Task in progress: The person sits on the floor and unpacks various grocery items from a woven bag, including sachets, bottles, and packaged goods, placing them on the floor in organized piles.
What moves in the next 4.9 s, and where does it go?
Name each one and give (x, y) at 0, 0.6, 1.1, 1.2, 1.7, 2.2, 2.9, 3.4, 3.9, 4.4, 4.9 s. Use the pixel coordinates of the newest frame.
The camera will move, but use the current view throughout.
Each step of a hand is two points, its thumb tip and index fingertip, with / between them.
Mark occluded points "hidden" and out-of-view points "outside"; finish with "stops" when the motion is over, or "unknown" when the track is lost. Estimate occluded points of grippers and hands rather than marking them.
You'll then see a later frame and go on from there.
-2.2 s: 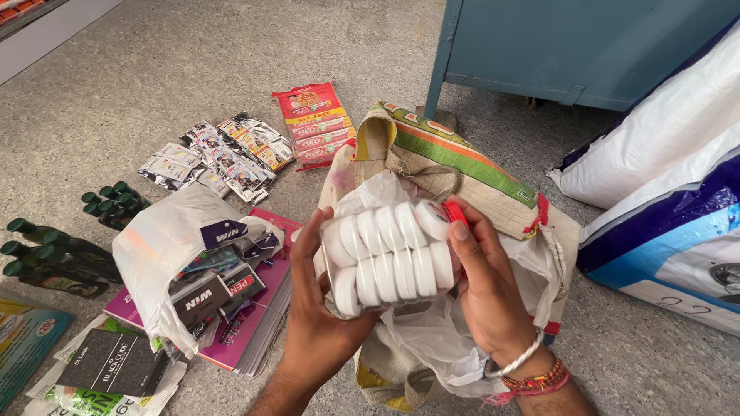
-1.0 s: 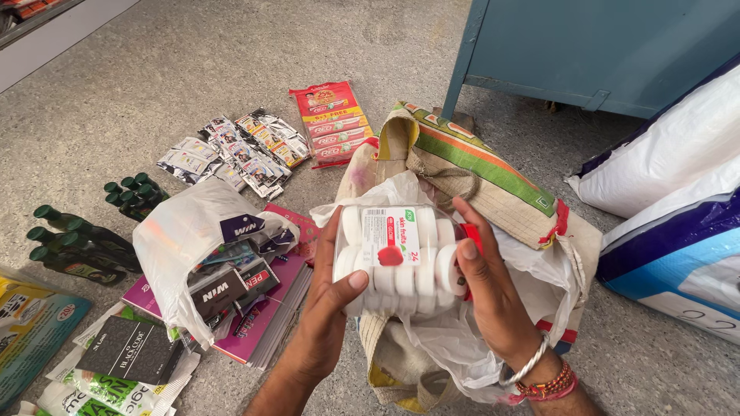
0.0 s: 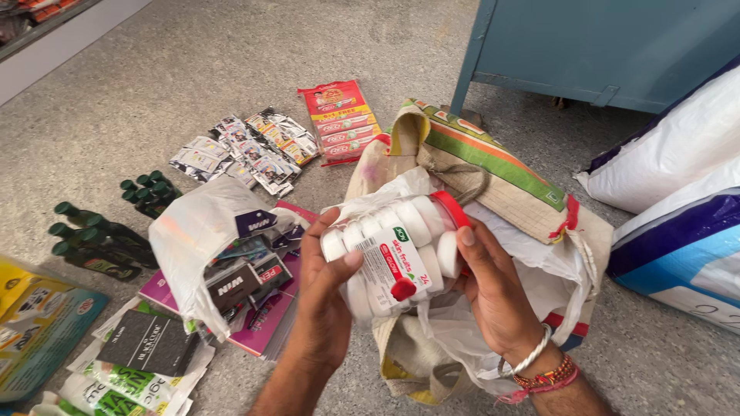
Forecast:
clear plastic jar with red lid: (393, 257) (367, 246) (258, 194) (236, 175) (288, 161) (308, 165) (306, 170) stops
woven bag with green and orange stripes: (483, 237) (483, 237) (483, 237) (483, 237) (483, 237) (483, 237) (483, 237) (483, 237) (483, 237) (460, 250) (460, 249)
plain white plastic carrier bag: (468, 300) (468, 300) (468, 300) (468, 300) (468, 300) (468, 300) (468, 300) (468, 300) (468, 300) (465, 280) (467, 277)
left hand: (351, 255)/(336, 212) (271, 236)/(337, 216) (182, 222)/(249, 195) (171, 217)/(251, 199) (170, 225)/(250, 219) (172, 228)/(248, 221) (176, 227)/(249, 215) (197, 212)/(252, 205) (437, 290)/(435, 256) (422, 319)/(407, 257) (401, 278)/(398, 218)
right hand: (471, 231)/(438, 223) (432, 242)/(429, 187) (244, 159)/(265, 118) (226, 140)/(252, 99) (282, 157)/(300, 105) (306, 161)/(325, 119) (303, 173)/(313, 126) (327, 205)/(323, 156) (445, 274)/(457, 246) (483, 289)/(489, 251) (500, 262)/(531, 198)

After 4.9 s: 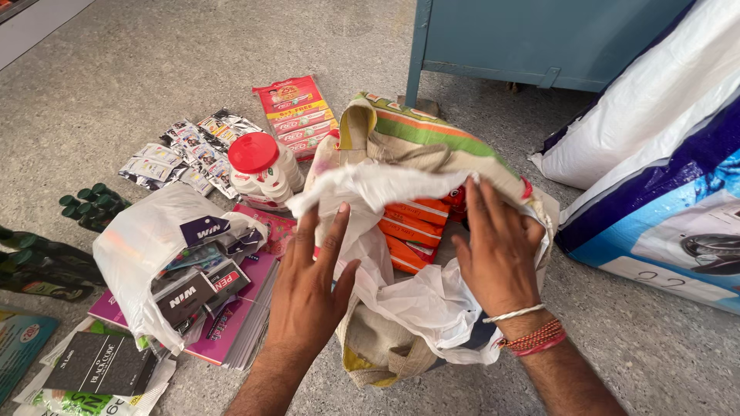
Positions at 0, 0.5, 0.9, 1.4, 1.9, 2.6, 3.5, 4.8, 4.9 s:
woven bag with green and orange stripes: (425, 233) (426, 234) (423, 235) (424, 234) (422, 234) (422, 233) (422, 239) (405, 213) (405, 213)
plain white plastic carrier bag: (416, 260) (407, 262) (408, 263) (396, 255) (400, 257) (414, 261) (405, 279) hidden hidden
left hand: (355, 267)/(343, 207) (358, 271)/(336, 223) (362, 293)/(343, 235) (327, 278)/(301, 207) (328, 283)/(314, 213) (352, 299)/(345, 220) (353, 297)/(339, 226) (51, 288)/(90, 264) (34, 294)/(78, 267)
right hand: (453, 242)/(474, 178) (482, 232)/(471, 166) (479, 231)/(467, 171) (469, 236)/(486, 155) (439, 239)/(443, 204) (463, 266)/(465, 217) (449, 283)/(442, 261) outside outside

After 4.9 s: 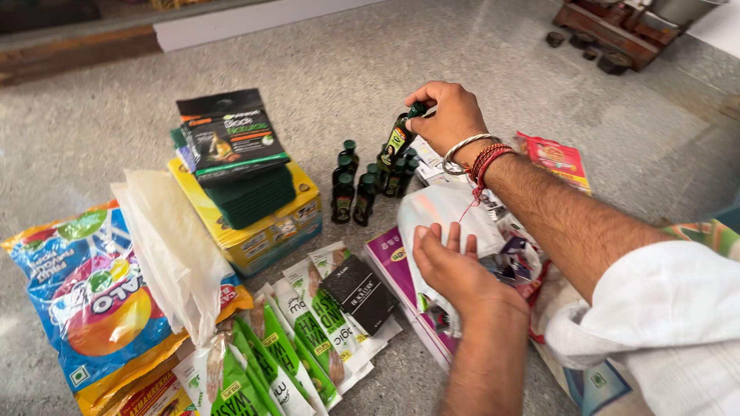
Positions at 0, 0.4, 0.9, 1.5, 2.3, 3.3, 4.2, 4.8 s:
woven bag with green and orange stripes: (636, 329) (636, 329) (636, 329) (636, 329) (636, 329) (694, 390) outside outside
plain white plastic carrier bag: hidden hidden hidden (723, 365) (716, 407) outside outside outside
small dark green bottle: (399, 136) (383, 166) (385, 172) (400, 175) stops
left hand: (421, 234)/(425, 225) (407, 235)/(418, 231) (403, 237)/(414, 231) (473, 199)/(463, 184) outside/(705, 411) (729, 357)/outside outside/(706, 387) outside/(693, 411)
right hand: (411, 124)/(412, 106) (384, 160)/(380, 143) (383, 163)/(373, 146) (524, 240)/(517, 212) outside/(716, 410) outside outside outside

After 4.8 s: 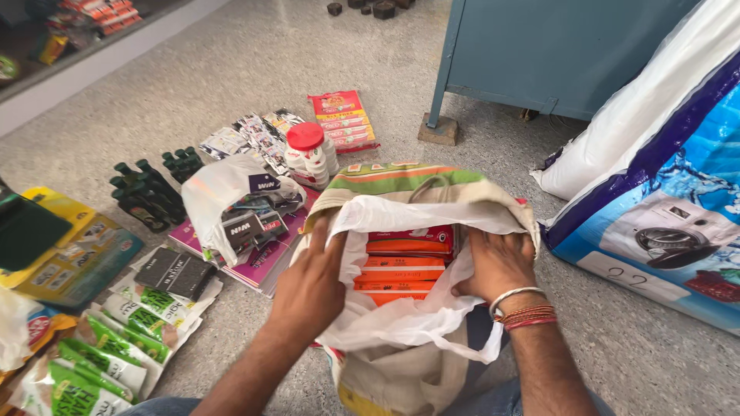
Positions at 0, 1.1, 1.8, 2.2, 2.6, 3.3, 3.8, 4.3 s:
woven bag with green and orange stripes: (414, 283) (403, 311) stops
plain white plastic carrier bag: (410, 275) (381, 309) (396, 312) (399, 327) (410, 314) stops
red and orange Extra Care pad packs: (395, 291) (385, 298) (402, 299) (424, 271) (319, 306) (331, 322) (333, 317) (335, 315)
left hand: (334, 286)/(339, 227) (354, 346)/(345, 326) (330, 278)/(320, 267) (284, 251)/(322, 252) (319, 280)/(317, 258) (326, 268)/(330, 262) (328, 286)/(327, 254) (329, 280)/(327, 253)
right hand: (456, 293)/(465, 217) (413, 304)/(417, 271) (424, 286)/(430, 251) (490, 251)/(481, 234) (376, 315)/(370, 299) (364, 323)/(356, 291) (366, 326)/(369, 287) (356, 343)/(365, 294)

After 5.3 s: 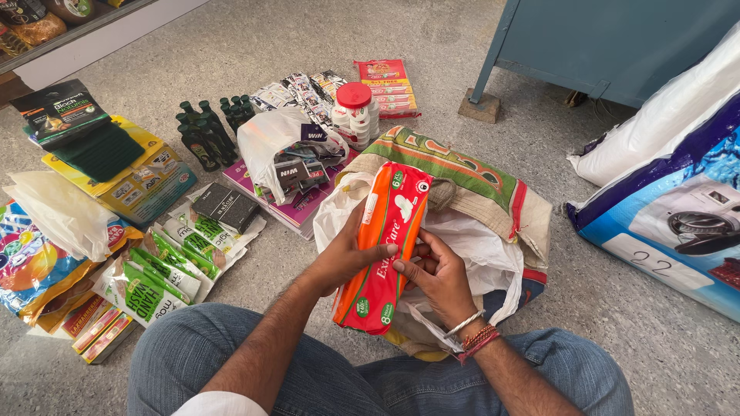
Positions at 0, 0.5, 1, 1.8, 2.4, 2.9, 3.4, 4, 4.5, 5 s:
red and orange Extra Care pad packs: (380, 247) (350, 223) (354, 226) (355, 226) (340, 214) (349, 220) (348, 219) (343, 234) (345, 229) (349, 229)
red and orange Extra Care pad pack: hidden hidden (409, 259) (417, 244) (434, 230) (441, 234) (430, 197) (355, 224) stops
red and orange Extra Care pad packs: (423, 218) (423, 218) (423, 218) (423, 218) (423, 218) (423, 218) (423, 218) (423, 218) (423, 218) (436, 199)
left hand: (395, 249)/(375, 200) (339, 198)/(362, 207) (342, 201)/(363, 209) (348, 200)/(361, 202) (327, 189)/(328, 181) (340, 196)/(337, 186) (339, 197)/(327, 179) (314, 188)/(348, 187) (334, 188)/(356, 193) (334, 191)/(355, 196)
right hand: (399, 263)/(407, 228) (420, 256)/(421, 238) (419, 284)/(422, 248) (427, 257)/(442, 248) (452, 234)/(460, 230) (454, 239)/(466, 220) (495, 223)/(490, 212) (368, 271)/(397, 221) (420, 238)/(407, 237) (455, 212)/(465, 178)

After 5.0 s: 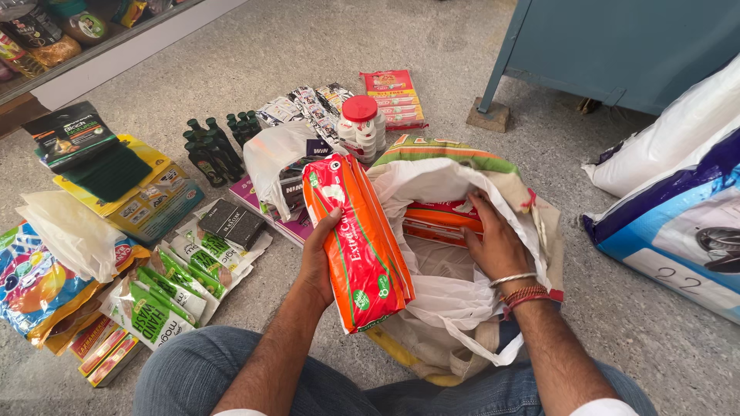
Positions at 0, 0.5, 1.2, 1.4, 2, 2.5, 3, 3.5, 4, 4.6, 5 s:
red and orange Extra Care pad packs: (354, 250) (355, 250) (361, 250) (359, 250) (353, 250) (349, 247) (341, 253) (315, 247) (314, 251) (263, 251) outside
red and orange Extra Care pad pack: (358, 240) (360, 241) (365, 242) (363, 243) (358, 241) (356, 239) (351, 246) (333, 240) (328, 244) (278, 240) outside
red and orange Extra Care pad packs: (442, 222) (441, 234) (434, 244) (429, 245) (449, 248) (459, 271) (387, 235) (384, 226) (370, 223) (324, 217) outside
left hand: (338, 212)/(359, 215) (343, 212)/(363, 216) (351, 214)/(368, 222) (350, 214)/(366, 221) (343, 211)/(361, 217) (340, 208)/(337, 204) (331, 206)/(323, 196) (329, 198)/(301, 194) (322, 198)/(307, 199) (254, 187)/(265, 180) outside
right hand: (463, 229)/(472, 194) (467, 233)/(474, 219) (446, 275)/(455, 250) (436, 282)/(455, 264) (466, 238)/(461, 241) (538, 307)/(513, 282) (424, 253)/(420, 239) (409, 227)/(393, 228) (390, 226)/(383, 230) (343, 247)/(330, 227) (21, 365)/(8, 324)

